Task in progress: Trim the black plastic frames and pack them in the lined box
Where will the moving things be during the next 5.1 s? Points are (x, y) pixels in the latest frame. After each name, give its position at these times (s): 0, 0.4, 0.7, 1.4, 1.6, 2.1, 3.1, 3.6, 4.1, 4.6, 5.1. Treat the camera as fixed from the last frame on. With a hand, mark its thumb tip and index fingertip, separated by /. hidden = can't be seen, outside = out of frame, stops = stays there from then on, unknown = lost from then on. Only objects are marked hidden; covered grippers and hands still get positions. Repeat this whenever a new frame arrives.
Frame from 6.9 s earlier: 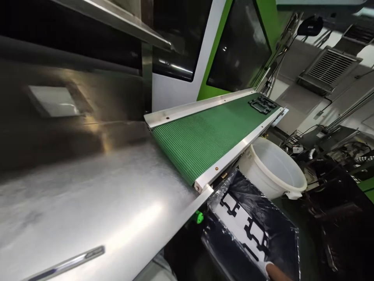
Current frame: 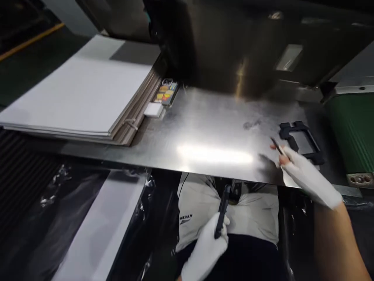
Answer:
black plastic frame: hidden (230, 207) (228, 207) (229, 206) (229, 207) (228, 206) (224, 199) (227, 209) (225, 212) (206, 211) (203, 221)
slim utility knife: (283, 154) (234, 225) (233, 225) (234, 226) (234, 225) (235, 227) (251, 200) (238, 216) (247, 203) (245, 211) (240, 229)
right hand: (275, 157)/(269, 155) (232, 228)/(230, 231) (231, 225)/(233, 234) (231, 224)/(234, 237) (231, 224)/(233, 237) (231, 224)/(230, 235) (243, 202)/(247, 206) (228, 214)/(231, 223) (241, 205)/(238, 196) (230, 211)/(231, 208) (240, 226)/(242, 241)

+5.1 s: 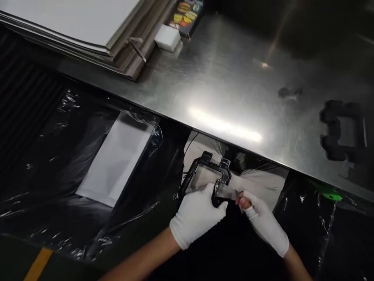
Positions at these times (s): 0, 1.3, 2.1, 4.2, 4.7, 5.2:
black plastic frame: (205, 180) (209, 188) hidden (195, 164) (190, 168) (187, 170)
slim utility knife: (240, 197) (229, 210) (276, 196) (283, 127) stops
white sponge block: (168, 37) (168, 37) (168, 37) (168, 37) (163, 37) (203, 138)
left hand: (223, 199)/(216, 195) (224, 206)/(212, 206) unknown
right hand: (242, 196)/(239, 206) (228, 207)/(230, 221) (274, 195)/(263, 189) (240, 148)/(221, 141) (165, 55)/(159, 39) (197, 141)/(199, 126)

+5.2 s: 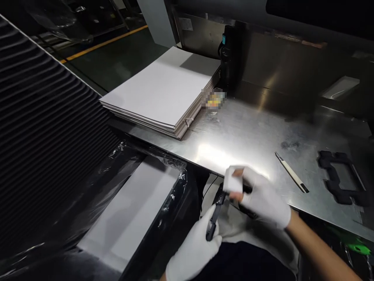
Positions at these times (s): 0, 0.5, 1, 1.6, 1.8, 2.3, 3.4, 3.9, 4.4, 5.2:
black plastic frame: (217, 212) (227, 218) (225, 214) (222, 214) (220, 215) (222, 213) (221, 205) (219, 202) (219, 211) (219, 197)
white sponge block: (233, 182) (236, 205) (233, 212) (235, 192) (231, 200) (259, 175) (222, 239) (225, 228) (225, 210) (224, 217)
left hand: (219, 239)/(223, 213) (228, 235)/(237, 216) (229, 237)/(236, 217) (224, 236)/(230, 213) (223, 235)/(228, 214) (226, 242)/(229, 228) (231, 235)/(230, 219) (230, 234)/(229, 222) (228, 239)/(227, 228) (225, 235)/(226, 222)
right hand: (230, 185)/(231, 173) (239, 211)/(238, 200) (236, 216)/(236, 202) (231, 212)/(231, 199) (229, 215)/(228, 200) (256, 183)/(259, 172) (226, 242)/(219, 223) (225, 242)/(219, 223) (225, 236)/(218, 217) (223, 231)/(218, 210)

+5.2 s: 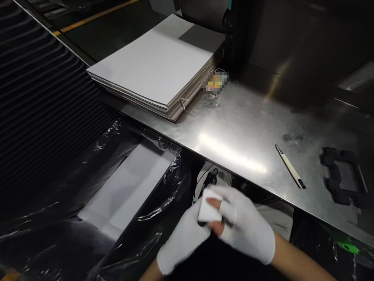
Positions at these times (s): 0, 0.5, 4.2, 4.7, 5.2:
black plastic frame: (209, 186) (200, 190) (149, 156) stops
black plastic frame: (345, 176) (345, 176) (334, 165) (280, 190) (235, 211)
slim utility knife: (290, 166) (290, 166) (290, 166) (283, 154) (257, 230)
white sponge block: (209, 206) (203, 210) (197, 98) stops
left hand: (211, 223)/(214, 211) (210, 223)/(212, 215) (271, 225)/(280, 224) unknown
right hand: (207, 220)/(204, 199) (205, 219)/(195, 200) (328, 182)/(325, 181) (279, 160)/(276, 158) (265, 230)/(265, 242)

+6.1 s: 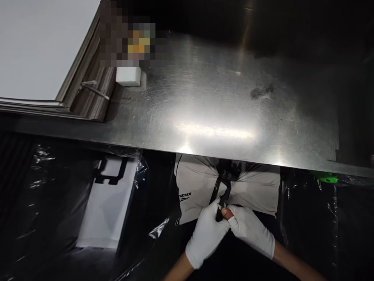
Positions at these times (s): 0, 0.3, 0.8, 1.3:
slim utility knife: (227, 211) (227, 210) (245, 213) (234, 221)
right hand: (223, 208)/(225, 223) (224, 207)/(225, 223) (246, 210)/(248, 227) (234, 219)/(236, 232)

